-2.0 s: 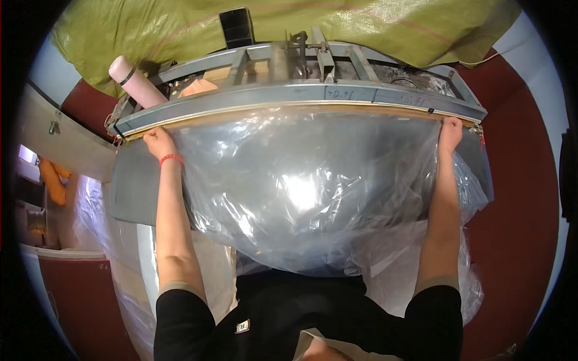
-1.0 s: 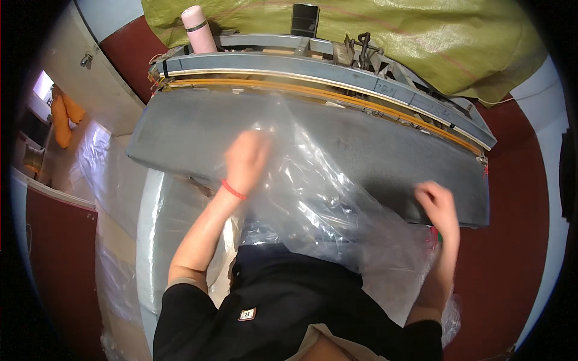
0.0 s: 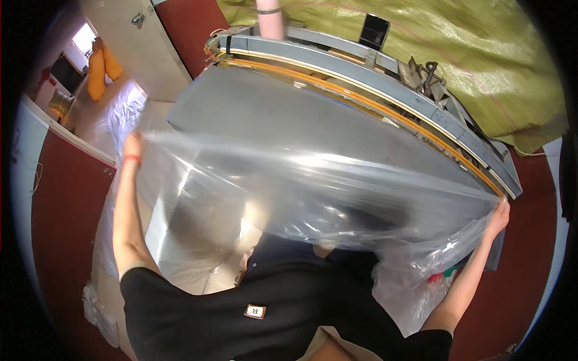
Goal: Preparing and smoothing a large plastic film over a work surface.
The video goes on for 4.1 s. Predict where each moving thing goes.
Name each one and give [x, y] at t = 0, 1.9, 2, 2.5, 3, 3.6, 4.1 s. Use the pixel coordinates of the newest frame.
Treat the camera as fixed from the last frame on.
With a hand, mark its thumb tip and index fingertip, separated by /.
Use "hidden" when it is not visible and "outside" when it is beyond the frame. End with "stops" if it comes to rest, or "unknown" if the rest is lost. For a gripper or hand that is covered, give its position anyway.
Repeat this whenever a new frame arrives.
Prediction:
large clear plastic film: [303, 194] [197, 179] [202, 171] [256, 178] [284, 159] [403, 211] [418, 216]
left hand: [148, 135]/[145, 134] [188, 170]/[190, 171] [193, 192]/[195, 190] [166, 171]/[168, 164] [142, 252]/[142, 252] [385, 186]/[408, 135] [457, 175]/[459, 173]
right hand: [506, 201]/[502, 202] [229, 190]/[206, 136] [206, 232]/[189, 199] [358, 115]/[355, 111] [447, 148]/[445, 140] [457, 210]/[461, 197] [448, 238]/[467, 213]

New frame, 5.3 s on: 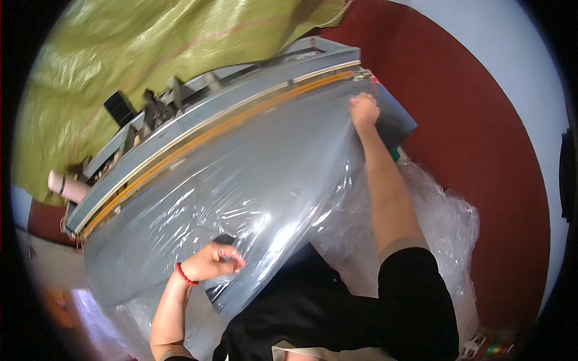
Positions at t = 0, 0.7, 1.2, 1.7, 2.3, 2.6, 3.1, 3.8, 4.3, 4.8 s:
large clear plastic film: [266, 199] [190, 259] [220, 243] [204, 246] [219, 211] [215, 213] [198, 230] [223, 236] [246, 227] [247, 229]
left hand: [237, 269]/[243, 266] [111, 278]/[102, 271] [124, 265]/[113, 255] [129, 233]/[127, 231] [97, 217]/[100, 221] [96, 219]/[99, 222] [99, 223]/[97, 224] [141, 273]/[124, 263] [164, 269]/[145, 251] [164, 255]/[147, 238]
right hand: [354, 100]/[361, 100] [368, 95]/[373, 97] [371, 93]/[376, 95] [411, 90]/[406, 90] [331, 78]/[334, 80] [340, 76]/[345, 79] [315, 69]/[327, 62] [343, 116]/[351, 116] [390, 113]/[397, 115] [394, 111]/[402, 115]

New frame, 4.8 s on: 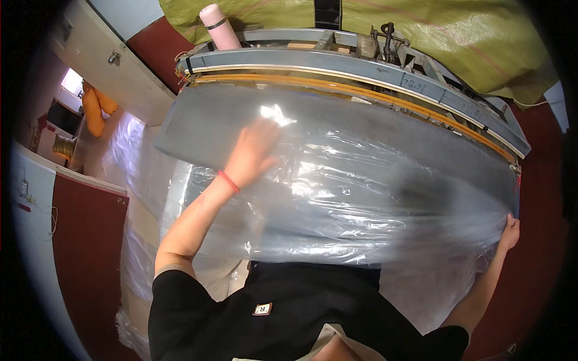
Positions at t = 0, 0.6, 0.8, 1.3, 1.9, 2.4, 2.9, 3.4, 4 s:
large clear plastic film: [339, 194] [344, 200] [344, 200] [334, 195] [353, 182] [358, 170] [363, 167] [356, 196] [293, 173]
left hand: [279, 158]/[277, 132] [308, 170]/[313, 132] [296, 166]/[297, 129] [261, 145]/[261, 123] [237, 90]/[238, 95] [217, 75]/[216, 81] [209, 79]/[211, 82] [227, 185]/[223, 177] [134, 175]/[134, 174]
right hand: [510, 214]/[511, 222] [511, 213]/[512, 221] [512, 214]/[512, 221] [511, 214]/[511, 222] [527, 197]/[525, 199] [498, 148]/[498, 152] [506, 153]/[506, 153] [498, 246]/[497, 243] [427, 90]/[421, 82]

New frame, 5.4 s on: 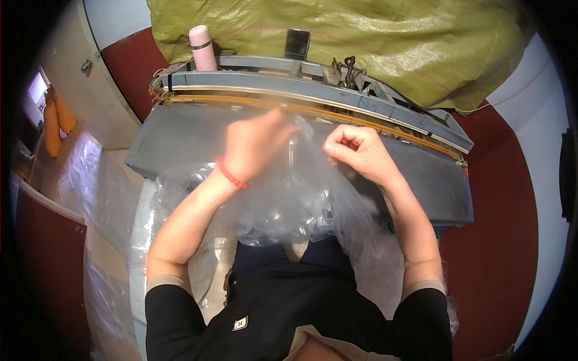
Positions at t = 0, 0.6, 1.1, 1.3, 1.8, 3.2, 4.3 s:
large clear plastic film: [289, 185] [288, 197] [304, 242] [285, 227] [296, 187] [371, 213] [400, 214]
left hand: [291, 129]/[277, 128] [303, 164]/[294, 165] [168, 248]/[167, 244] [99, 150]/[103, 148] [171, 123]/[157, 116] [427, 248]/[430, 240] [420, 272]/[417, 277]
right hand: [329, 147]/[329, 153] [334, 120]/[326, 119] [494, 237]/[492, 237] [487, 227]/[486, 231] [471, 197]/[472, 204] [467, 186]/[464, 192] [468, 187]/[464, 191]

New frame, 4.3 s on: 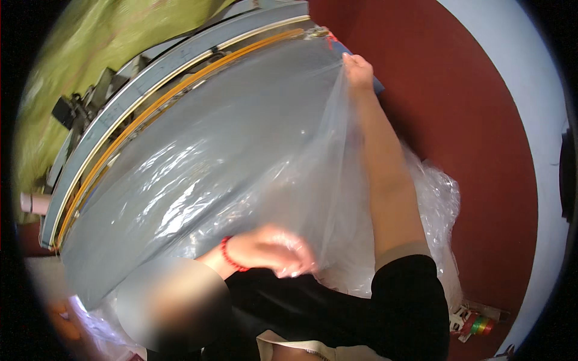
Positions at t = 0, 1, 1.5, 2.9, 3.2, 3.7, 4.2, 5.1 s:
large clear plastic film: [244, 180] [120, 276] [194, 222] [167, 183] [169, 182] [152, 208] [127, 269] [163, 272]
right hand: [344, 55]/[343, 62] [350, 53]/[355, 57] [368, 61]/[373, 64] [309, 32]/[311, 37] [320, 35]/[322, 37] [318, 30]/[321, 31] [117, 120]/[113, 100] [416, 73]/[415, 78]

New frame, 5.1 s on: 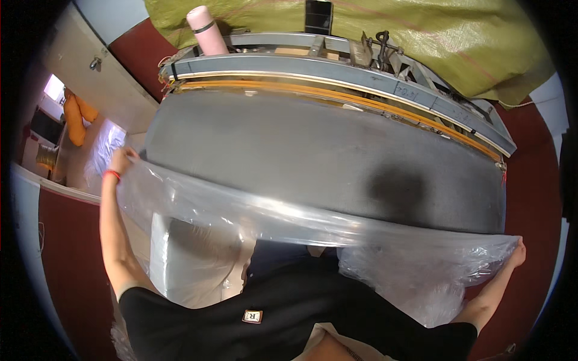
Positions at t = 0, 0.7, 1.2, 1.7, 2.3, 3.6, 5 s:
large clear plastic film: [312, 226] [379, 200] [375, 208] [409, 222] [334, 210] [305, 198] [360, 185]
left hand: [129, 162]/[134, 157] [161, 102]/[155, 99] [434, 275]/[446, 263] [377, 276]/[410, 247] [91, 141]/[93, 136] [238, 156]/[238, 151] [200, 92]/[201, 97]
right hand: [521, 238]/[518, 240] [508, 215]/[508, 218] [505, 209]/[505, 211] [507, 210]/[506, 212] [506, 205]/[507, 209] [507, 207]/[508, 212] [502, 167]/[500, 171]

